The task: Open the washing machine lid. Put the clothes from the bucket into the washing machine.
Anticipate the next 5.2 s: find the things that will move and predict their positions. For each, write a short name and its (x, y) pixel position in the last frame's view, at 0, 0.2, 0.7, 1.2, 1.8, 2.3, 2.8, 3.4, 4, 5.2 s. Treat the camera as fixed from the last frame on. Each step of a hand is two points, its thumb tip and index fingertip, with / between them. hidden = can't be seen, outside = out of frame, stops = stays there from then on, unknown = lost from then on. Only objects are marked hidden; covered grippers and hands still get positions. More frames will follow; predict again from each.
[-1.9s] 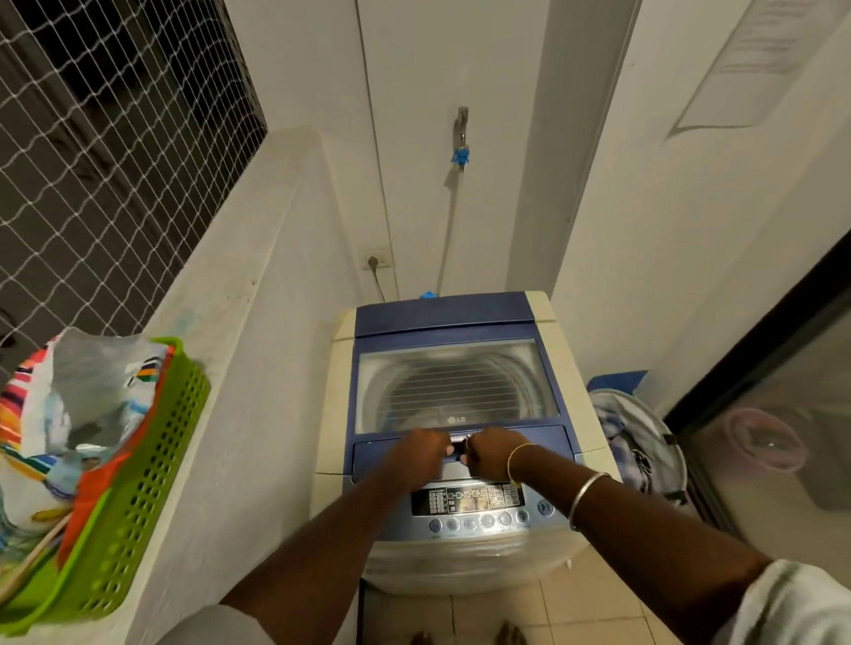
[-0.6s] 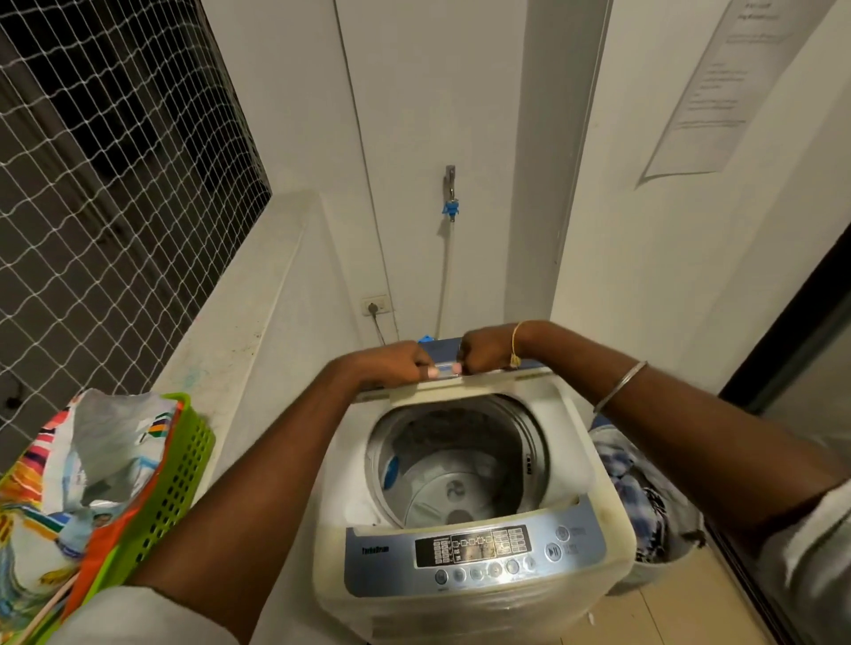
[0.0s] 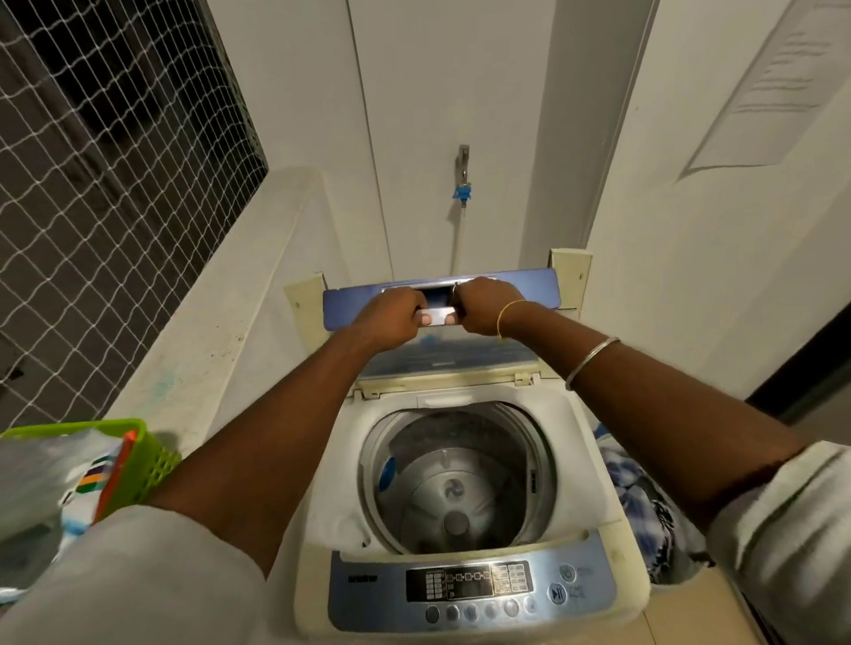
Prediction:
blue plaid shirt: (638, 505) (638, 505) (638, 505) (638, 505) (638, 505) (638, 505) (638, 505) (638, 505) (638, 505) (645, 465)
left hand: (420, 319)/(424, 321) (423, 320)/(425, 320) (416, 334)/(420, 316) (417, 371)/(419, 349) (424, 471)/(412, 438) (452, 484)/(440, 452) (561, 494)/(540, 458) (637, 454)/(620, 428) (654, 460)/(632, 435) (654, 469)/(607, 465)
right hand: (458, 314)/(462, 314) (455, 314)/(460, 310) (466, 336)/(461, 322) (462, 372)/(461, 340) (445, 466)/(455, 424) (473, 479)/(481, 436) (577, 500)/(572, 455) (645, 457)/(640, 423) (655, 459)/(642, 434) (636, 443)/(645, 451)

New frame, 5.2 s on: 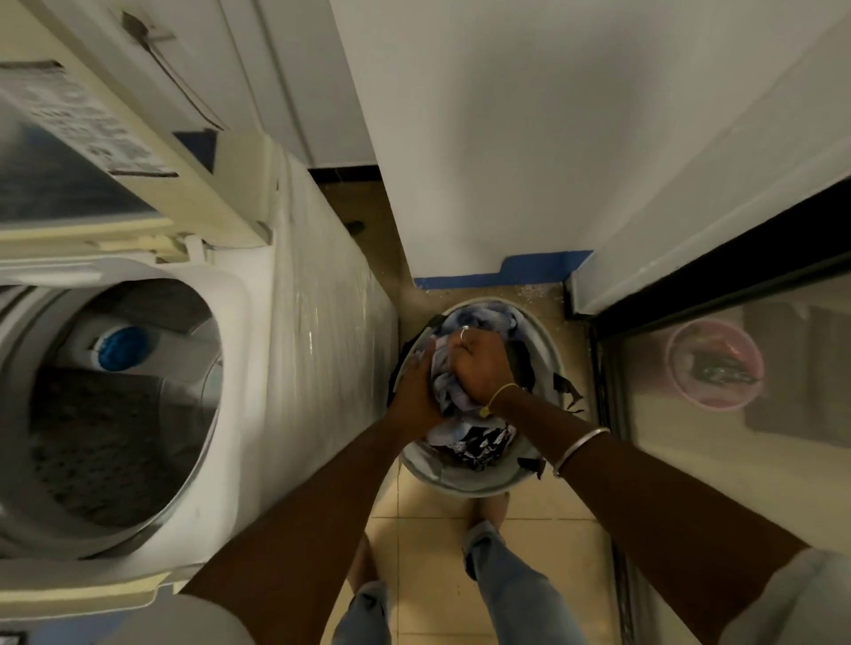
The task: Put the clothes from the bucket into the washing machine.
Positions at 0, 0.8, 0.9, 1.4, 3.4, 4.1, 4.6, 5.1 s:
blue plaid shirt: (463, 372) (257, 356) (209, 352) outside (168, 412) stops
black and white patterned garment: (479, 446) (479, 446) (479, 446) (479, 446) (479, 446) (479, 446) (468, 392) (467, 392)

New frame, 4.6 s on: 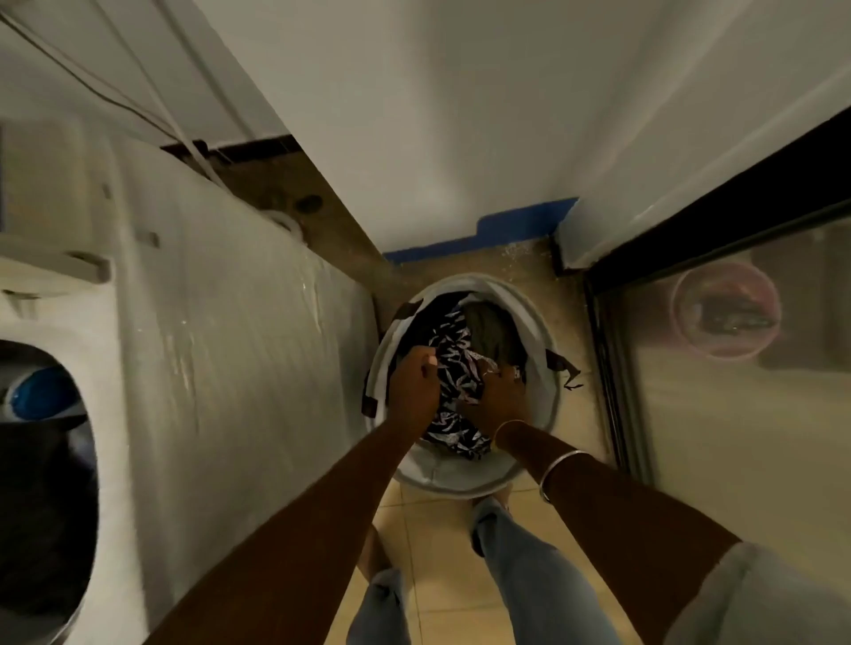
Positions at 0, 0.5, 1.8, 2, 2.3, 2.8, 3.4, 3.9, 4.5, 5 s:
black and white patterned garment: (455, 379) (453, 380) outside outside (68, 412) (111, 421) stops
dark grey-green garment: (492, 332) (492, 332) (492, 332) (492, 332) (492, 332) (492, 332) (492, 332) (478, 351) (411, 381) outside
left hand: (430, 357)/(434, 351) (452, 413)/(422, 368) outside outside outside outside (433, 341)/(441, 338) (439, 364)/(435, 357) (387, 321)/(417, 328) outside
right hand: (455, 403)/(483, 361) (476, 381)/(475, 372) outside outside outside outside (473, 350)/(486, 343) (476, 357)/(493, 343) (403, 365)/(407, 340) outside

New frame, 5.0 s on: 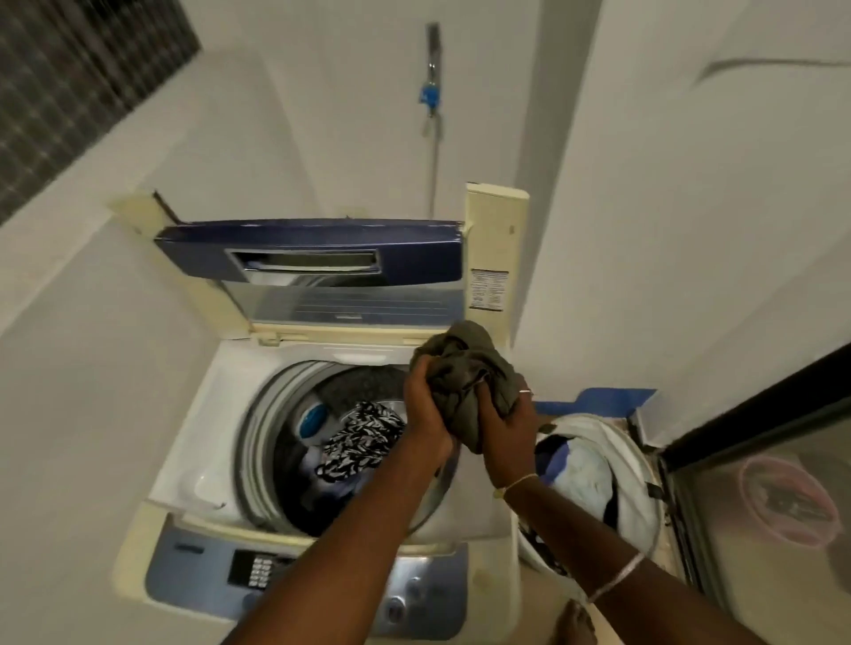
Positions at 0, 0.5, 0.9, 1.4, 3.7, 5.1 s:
dark grey-green garment: (468, 376) (380, 432) (397, 424) stops
light blue and navy garment: (580, 476) (580, 476) (580, 476) (580, 476) (390, 457) hidden
olive brown garment: (568, 560) (568, 560) (568, 560) (568, 560) hidden (556, 526)
left hand: (431, 356)/(457, 354) (352, 392)/(361, 397) (539, 367)/(541, 370) (595, 439)/(601, 441) (359, 404)/(364, 402) (536, 477)/(535, 474)
right hand: (478, 381)/(483, 378) (389, 399)/(402, 392) (553, 377)/(551, 376) (599, 453)/(601, 456) (400, 403)/(413, 382) (553, 512)/(551, 499)

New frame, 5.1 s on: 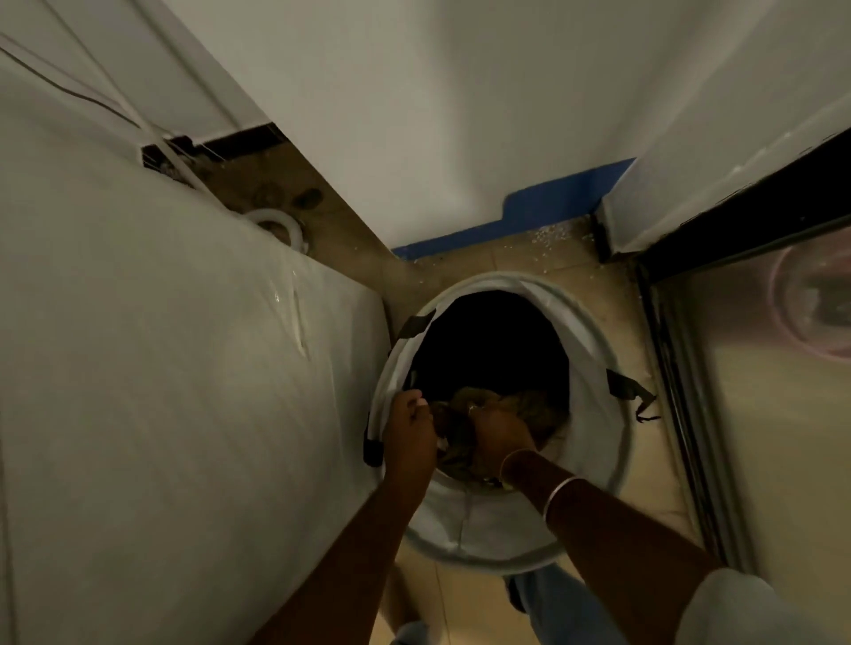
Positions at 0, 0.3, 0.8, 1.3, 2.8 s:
olive brown garment: (485, 426) (471, 435) (432, 548) hidden outside
left hand: (419, 403)/(423, 392) (479, 459)/(430, 398) (389, 589)/(389, 514) unknown
right hand: (467, 428)/(468, 401) (499, 420)/(497, 424) outside/(555, 568) unknown

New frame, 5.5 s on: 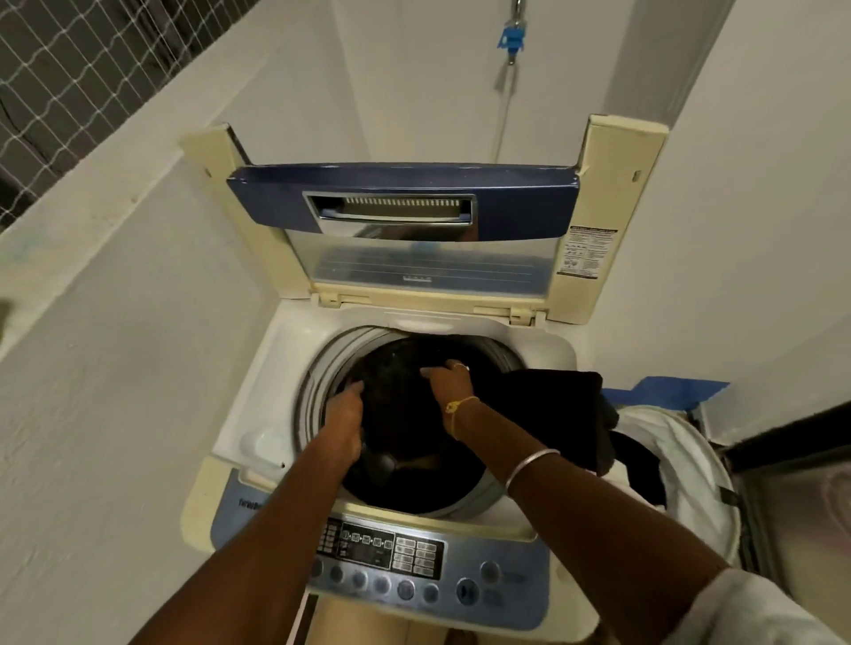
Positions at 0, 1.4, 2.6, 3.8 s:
black garment: (445, 412) (423, 439) stops
cream cloth: (635, 485) (635, 485) (607, 490) (686, 406)
left hand: (368, 386)/(377, 391) (409, 385)/(413, 378) (614, 467)/(618, 479) (686, 369)/(688, 386)
right hand: (417, 369)/(426, 365) (440, 373)/(442, 366) (612, 491)/(621, 468) (725, 414)/(698, 404)

